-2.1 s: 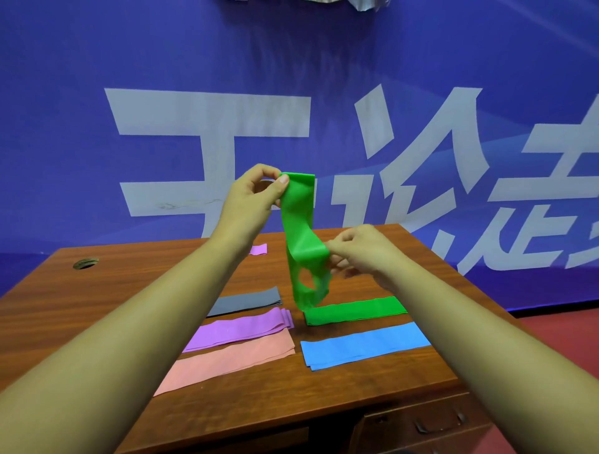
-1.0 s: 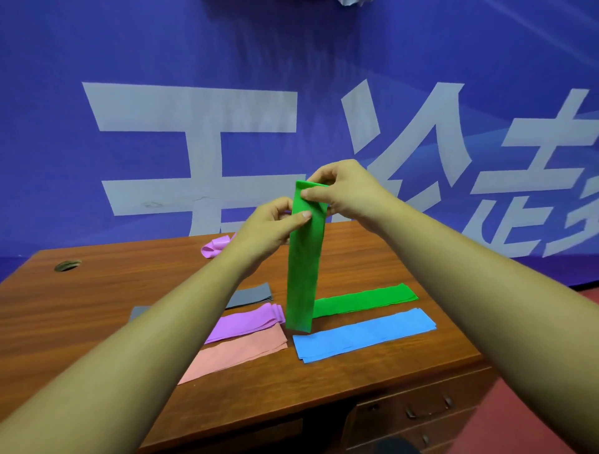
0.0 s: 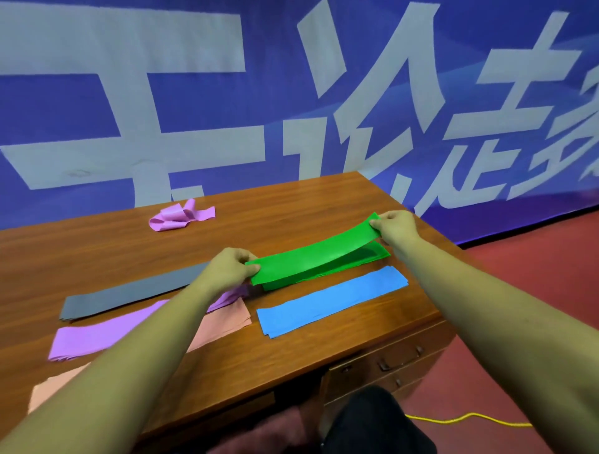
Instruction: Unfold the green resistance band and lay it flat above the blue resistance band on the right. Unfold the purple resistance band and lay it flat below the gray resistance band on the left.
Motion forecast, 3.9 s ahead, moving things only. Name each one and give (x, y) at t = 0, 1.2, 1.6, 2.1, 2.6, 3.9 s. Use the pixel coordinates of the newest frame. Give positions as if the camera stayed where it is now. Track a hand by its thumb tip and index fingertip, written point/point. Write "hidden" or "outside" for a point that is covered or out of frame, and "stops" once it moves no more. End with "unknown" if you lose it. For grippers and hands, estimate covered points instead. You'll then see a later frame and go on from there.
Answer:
green resistance band: (316, 255) (313, 268) hidden hidden hidden hidden
purple resistance band: (181, 215) (181, 215) (181, 215) (184, 214) (174, 190) (217, 168)
left hand: (257, 266)/(260, 268) (243, 254)/(245, 252) (160, 235)/(159, 228) (168, 223)/(165, 224) (133, 228)/(148, 220) (167, 232)/(185, 231)
right hand: (370, 223)/(375, 227) (293, 241)/(296, 239) (221, 220)/(227, 217) (211, 209)/(210, 211) (185, 144)/(181, 142) (276, 104)/(265, 91)

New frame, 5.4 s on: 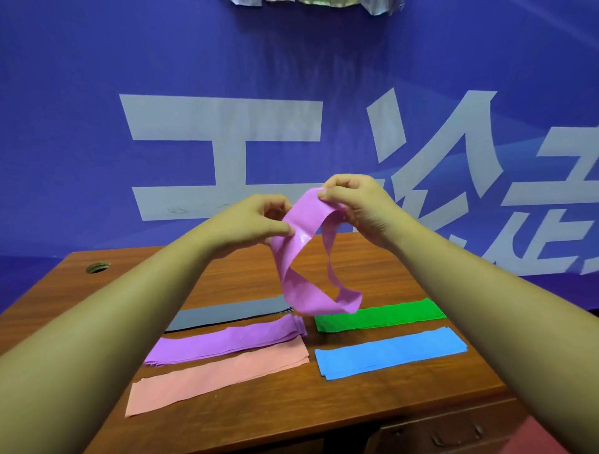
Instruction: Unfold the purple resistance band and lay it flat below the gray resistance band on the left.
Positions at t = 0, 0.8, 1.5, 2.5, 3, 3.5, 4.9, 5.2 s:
purple resistance band: (299, 239) (299, 237) (297, 261) (307, 277) (327, 240) (328, 257) (290, 263) (262, 281)
left hand: (293, 233)/(296, 226) (267, 193)/(283, 181) (275, 202)/(267, 196) (303, 217)/(305, 217) (317, 278)/(322, 272) (289, 301)/(301, 289) (236, 293)/(230, 293) (202, 304)/(193, 292)
right hand: (319, 196)/(323, 199) (317, 187)/(313, 213) (299, 196)/(301, 199) (314, 206)/(318, 212) (348, 171)/(345, 177) (371, 203)/(367, 208) (345, 219)/(340, 217) (331, 252)/(328, 247)

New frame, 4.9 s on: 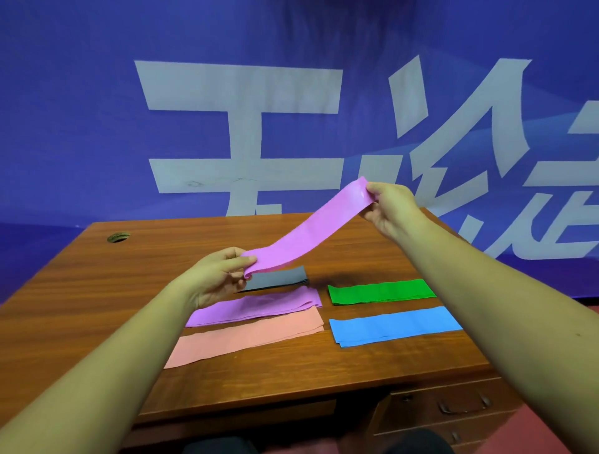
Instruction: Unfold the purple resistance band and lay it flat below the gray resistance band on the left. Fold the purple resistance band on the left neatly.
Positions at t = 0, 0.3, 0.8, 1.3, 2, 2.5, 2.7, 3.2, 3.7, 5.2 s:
purple resistance band: (309, 234) (281, 251) (255, 287) (243, 303) (240, 307) hidden hidden hidden hidden hidden
stack of purple resistance bands: (255, 307) (255, 307) (255, 307) (255, 307) (255, 307) (255, 307) (251, 307) (229, 313) (245, 303) (254, 303)
left hand: (256, 261)/(249, 261) (222, 271)/(214, 260) (185, 292)/(184, 282) (178, 307)/(174, 307) (181, 311)/(168, 322) (186, 316)/(173, 315) (190, 311)/(184, 310) (183, 296)/(178, 293) (230, 296)/(237, 280) (233, 312)/(238, 300)
right hand: (365, 192)/(360, 190) (350, 225)/(347, 220) (327, 267)/(316, 257) (304, 288)/(306, 283) (262, 300)/(252, 294) (243, 317)/(240, 315) (246, 319)/(240, 315) (224, 300)/(218, 303) (238, 280)/(236, 283) (276, 295)/(279, 279)

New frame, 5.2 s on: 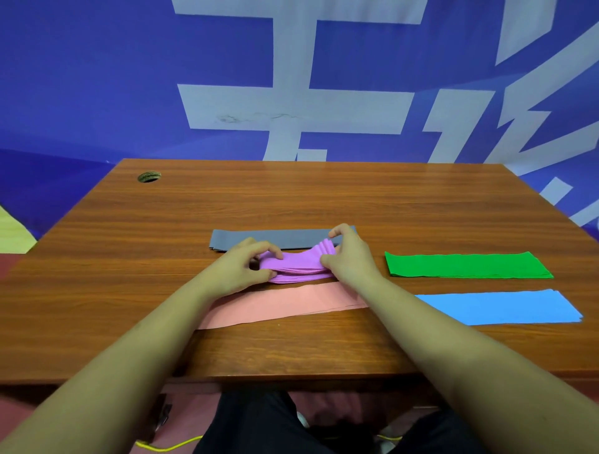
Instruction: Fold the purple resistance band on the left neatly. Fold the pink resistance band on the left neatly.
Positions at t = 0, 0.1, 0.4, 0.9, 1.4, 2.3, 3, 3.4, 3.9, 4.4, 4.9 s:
stack of pink resistance bands: (284, 303) (284, 303) (284, 303) (284, 303) (284, 303) (278, 295) (290, 281) (299, 280) (301, 298) (298, 300) (288, 303)
left hand: (275, 274)/(282, 261) (273, 274)/(279, 261) (273, 280)/(278, 266) (261, 265)/(269, 254) (200, 303)/(175, 303) (270, 299)/(251, 276) (291, 310)/(284, 273) (299, 304)/(288, 268) (277, 322)/(276, 282) (268, 315)/(268, 284) (258, 324)/(259, 301)
right hand: (324, 259)/(329, 240) (325, 263)/(326, 243) (323, 261)/(322, 247) (324, 257)/(318, 256) (273, 327)/(267, 310) (278, 274)/(266, 288) (280, 265)/(279, 265) (294, 256)/(289, 258) (328, 291)/(338, 292) (330, 296)/(335, 297) (326, 299)/(330, 279)

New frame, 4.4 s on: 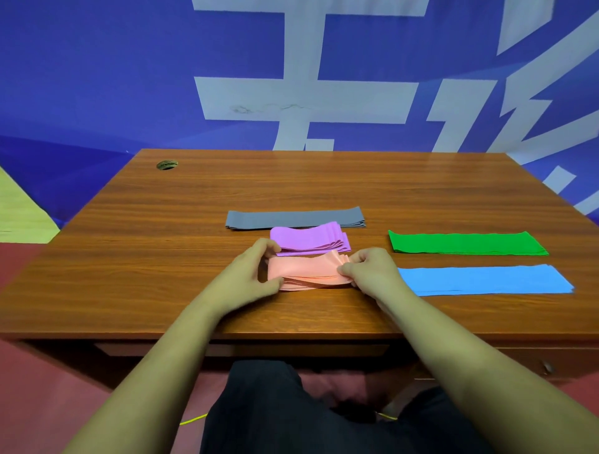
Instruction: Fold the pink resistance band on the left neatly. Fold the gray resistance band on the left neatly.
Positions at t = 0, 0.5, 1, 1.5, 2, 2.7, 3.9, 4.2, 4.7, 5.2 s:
stack of pink resistance bands: (309, 271) (300, 274) stops
stack of gray resistance bands: (296, 218) (296, 218) (296, 218) (296, 218) (296, 218) (296, 218) (320, 185) (298, 192) (293, 210) (303, 209)
left hand: (281, 282)/(281, 254) (273, 290)/(274, 270) (269, 293)/(274, 274) (246, 246)/(248, 240) (240, 219)/(228, 225) (243, 220)/(231, 219) (306, 210)/(306, 188) (288, 209)/(284, 189) (279, 221)/(282, 210) (290, 200)/(294, 195)
right hand: (338, 267)/(343, 269) (334, 270)/(338, 253) (326, 284)/(319, 270) (317, 238)/(314, 229) (276, 223)/(283, 232) (284, 212)/(287, 223) (329, 194)/(337, 191) (309, 195)/(318, 189) (309, 207)/(310, 197) (348, 195)/(340, 194)

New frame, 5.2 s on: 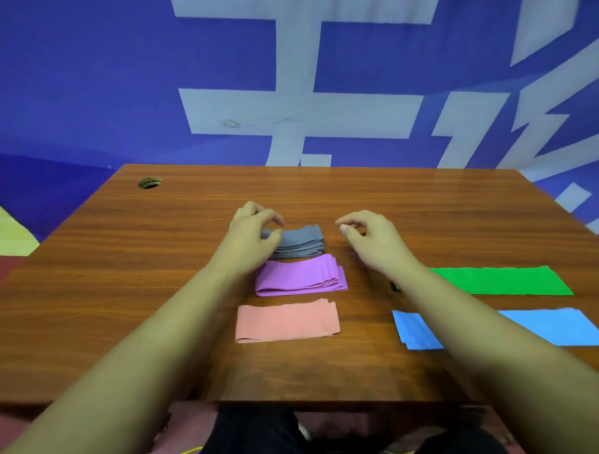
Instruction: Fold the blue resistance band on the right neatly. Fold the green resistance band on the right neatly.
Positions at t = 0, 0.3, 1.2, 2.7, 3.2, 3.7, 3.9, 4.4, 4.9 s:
stack of blue resistance bands: (519, 327) (519, 327) (523, 330) (480, 329) (480, 337) (479, 341) stops
left hand: (278, 233)/(284, 226) (361, 281)/(368, 280) (414, 324)/(405, 310) (451, 359)/(446, 310) (462, 353)/(457, 328) (458, 335)/(454, 323) (420, 289)/(418, 285) (412, 276)/(400, 278) (482, 266)/(464, 253)
right hand: (344, 227)/(335, 225) (426, 290)/(417, 281) (465, 341)/(453, 321) (519, 322)/(526, 318) (532, 345)/(542, 351) (528, 341)/(519, 326) (514, 305)/(505, 295) (470, 292)/(459, 286) (495, 235)/(475, 254)

